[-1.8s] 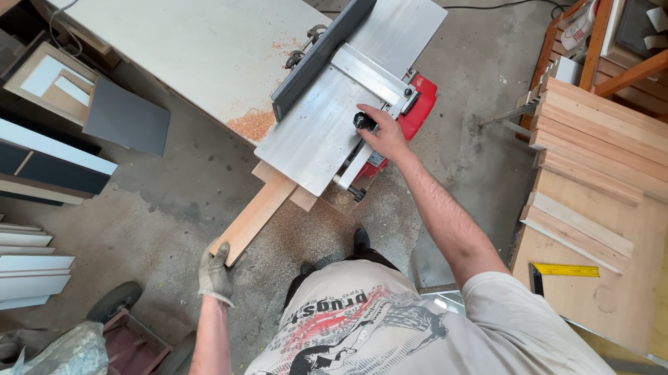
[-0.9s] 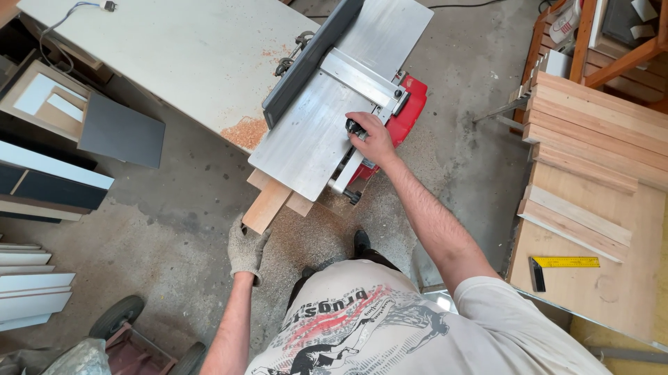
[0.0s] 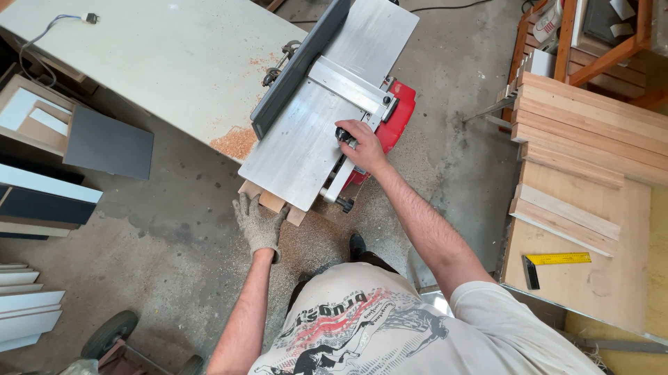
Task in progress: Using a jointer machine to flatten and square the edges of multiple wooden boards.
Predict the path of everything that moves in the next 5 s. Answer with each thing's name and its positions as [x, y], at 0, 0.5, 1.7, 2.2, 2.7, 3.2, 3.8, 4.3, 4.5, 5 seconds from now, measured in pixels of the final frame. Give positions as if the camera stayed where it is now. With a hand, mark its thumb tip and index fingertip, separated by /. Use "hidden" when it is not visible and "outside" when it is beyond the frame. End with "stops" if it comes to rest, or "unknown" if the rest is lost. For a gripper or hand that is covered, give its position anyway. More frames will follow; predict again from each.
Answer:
short wooden board: [272, 201] [273, 202] [275, 203] [274, 203] hidden hidden hidden [270, 203] [264, 210] [259, 214]
black crank handle with knob: [343, 134] [342, 131] [375, 128] [341, 139] [343, 114] [358, 137] [339, 137] [373, 122] [375, 127] [343, 113]
left hand: [290, 209]/[260, 196] [292, 202]/[261, 187] [293, 202]/[259, 185] [294, 201]/[258, 184] [288, 197]/[265, 181] [291, 194]/[265, 179] [291, 194]/[264, 180] [287, 207]/[259, 195] [273, 226]/[245, 216] [263, 240]/[232, 228]
right hand: [340, 143]/[336, 125] [339, 139]/[335, 120] [367, 128]/[372, 117] [334, 143]/[331, 133] [335, 121]/[340, 111] [353, 142]/[363, 142] [330, 136]/[341, 136] [366, 120]/[374, 119] [365, 129]/[374, 128] [332, 117]/[343, 115]

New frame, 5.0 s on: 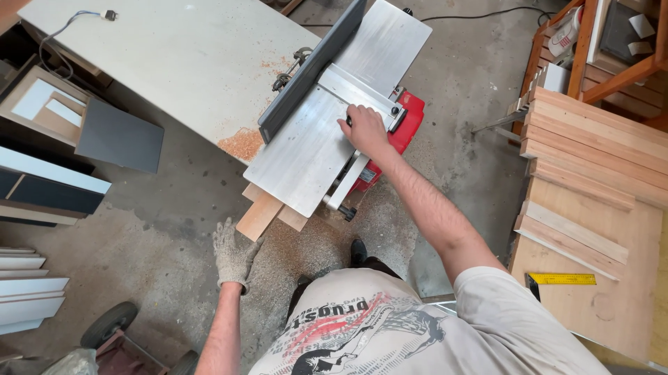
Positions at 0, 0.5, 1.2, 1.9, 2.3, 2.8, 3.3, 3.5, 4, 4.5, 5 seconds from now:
short wooden board: [261, 216] [260, 216] [257, 221] [252, 225] [254, 223] [266, 209] [270, 207] [271, 206] [272, 207] hidden hidden
black crank handle with knob: [350, 120] [364, 115] [380, 131] [379, 131] [380, 127] [380, 127] [379, 129] [380, 131] [349, 152] [345, 148] [344, 147]
left hand: [264, 242]/[234, 228] [266, 240]/[230, 223] [261, 248]/[226, 230] [253, 255]/[220, 237] [253, 257]/[221, 237] [279, 227]/[250, 211] [287, 213]/[260, 198] [289, 210]/[262, 195] [288, 209]/[261, 192] [285, 204]/[268, 185] [267, 210]/[259, 201]
right hand: [339, 123]/[350, 122] [353, 116]/[364, 116] [373, 128]/[380, 128] [372, 128]/[380, 129] [373, 125]/[380, 126] [372, 127]/[380, 126] [372, 127]/[380, 127] [373, 129]/[380, 128] [343, 150]/[351, 151] [337, 147]/[348, 148] [335, 147]/[346, 146]

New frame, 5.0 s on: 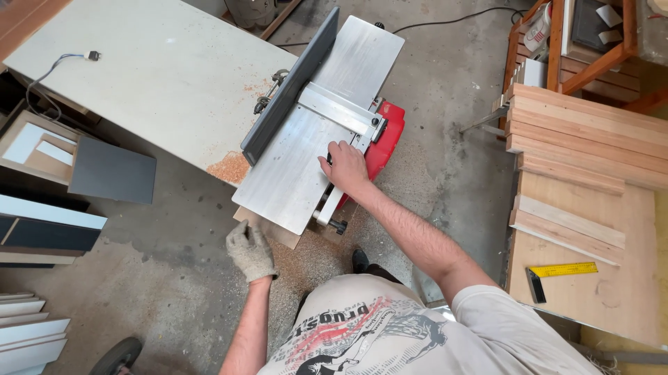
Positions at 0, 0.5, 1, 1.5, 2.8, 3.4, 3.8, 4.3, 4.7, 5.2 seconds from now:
short wooden board: hidden hidden hidden hidden [373, 26] outside [415, 15] [297, 171] [182, 300] [228, 301]
black crank handle with knob: [330, 157] [335, 157] [331, 155] [328, 155] [328, 160] [333, 151] [332, 150] [343, 155] [327, 143] [344, 127]
left hand: [260, 227]/[251, 219] [341, 163]/[319, 147] [342, 146]/[321, 145] [334, 143]/[315, 147] [332, 150]/[314, 152] [338, 140]/[317, 144] [341, 137]/[312, 144] [244, 253]/[242, 232] outside outside/[188, 366]
right hand: [321, 158]/[332, 157] [339, 141]/[339, 142] [421, 56]/[414, 64] [377, 40]/[371, 50] [384, 21]/[385, 25] outside outside [345, 134]/[338, 114] [326, 154]/[344, 150] [335, 136]/[350, 133]

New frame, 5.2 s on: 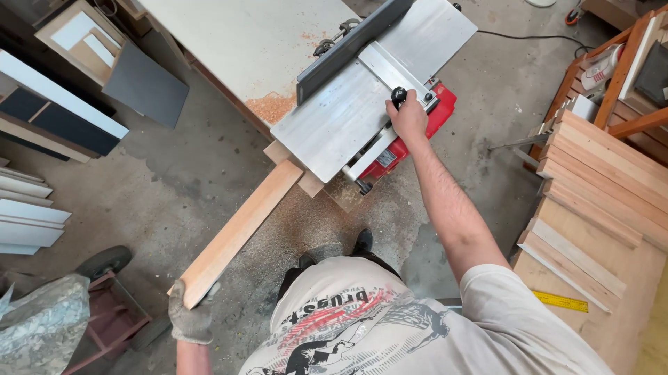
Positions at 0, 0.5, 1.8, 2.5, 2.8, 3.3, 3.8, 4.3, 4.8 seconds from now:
short wooden board: [240, 230] [270, 196] [291, 171] [291, 174] hidden hidden hidden hidden hidden
black crank handle with knob: [399, 96] [396, 97] [380, 104] stops
left hand: [179, 284]/[188, 278] [219, 230]/[218, 231] [281, 155]/[265, 164] [306, 182]/[282, 165] [303, 173]/[283, 158] [306, 168]/[293, 155] [290, 168]/[278, 153] [386, 121]/[366, 109] [391, 106]/[364, 98]
right hand: [387, 102]/[402, 104] [383, 107]/[398, 107] [373, 116]/[381, 113] [372, 116]/[381, 113] [372, 116]/[381, 114] [372, 116]/[381, 113] [374, 115]/[382, 112] [381, 122]/[385, 112] [476, 60]/[474, 57]

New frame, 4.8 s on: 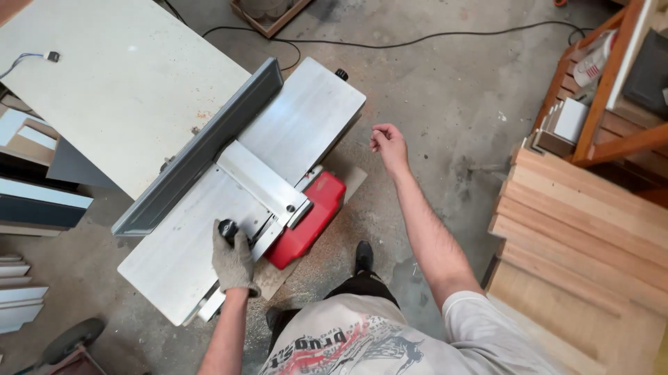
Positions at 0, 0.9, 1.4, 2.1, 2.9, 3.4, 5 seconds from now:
short wooden board: hidden [329, 82] [345, 79] [520, 96] [488, 219] [548, 306] [538, 305]
black crank handle with knob: [228, 229] [233, 224] [235, 222] [235, 234] [233, 235] [222, 215] hidden
left hand: [241, 230]/[217, 220] [240, 233]/[212, 227] [242, 230]/[213, 225] [241, 234]/[213, 226] [241, 236]/[229, 221] [234, 215]/[212, 207] unknown
right hand: [371, 134]/[370, 129] [342, 80]/[333, 67] [367, 59]/[363, 61] [568, 71]/[542, 66] [524, 247]/[516, 244] [534, 336]/[522, 324] [535, 309]/[550, 294]

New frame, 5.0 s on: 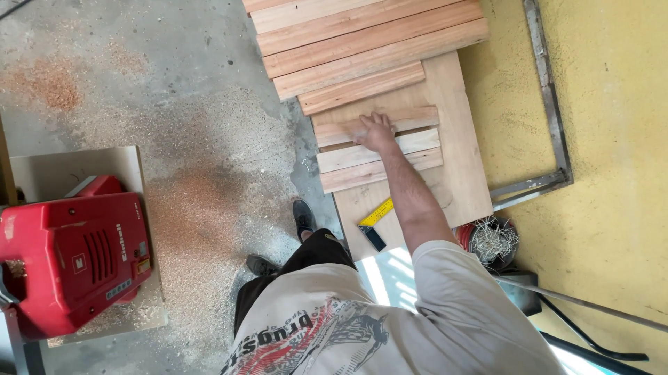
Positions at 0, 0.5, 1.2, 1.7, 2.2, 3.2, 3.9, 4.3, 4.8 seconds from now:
short wooden board: [376, 126] [379, 127] [385, 109] stops
reddish wooden board: [362, 89] [362, 89] [362, 89] [362, 89] [346, 85] outside outside outside outside
right hand: [354, 140]/[360, 116] [348, 160]/[369, 138] [337, 158]/[355, 152] [308, 95]/[309, 97] [299, 85]/[295, 95] outside outside outside outside

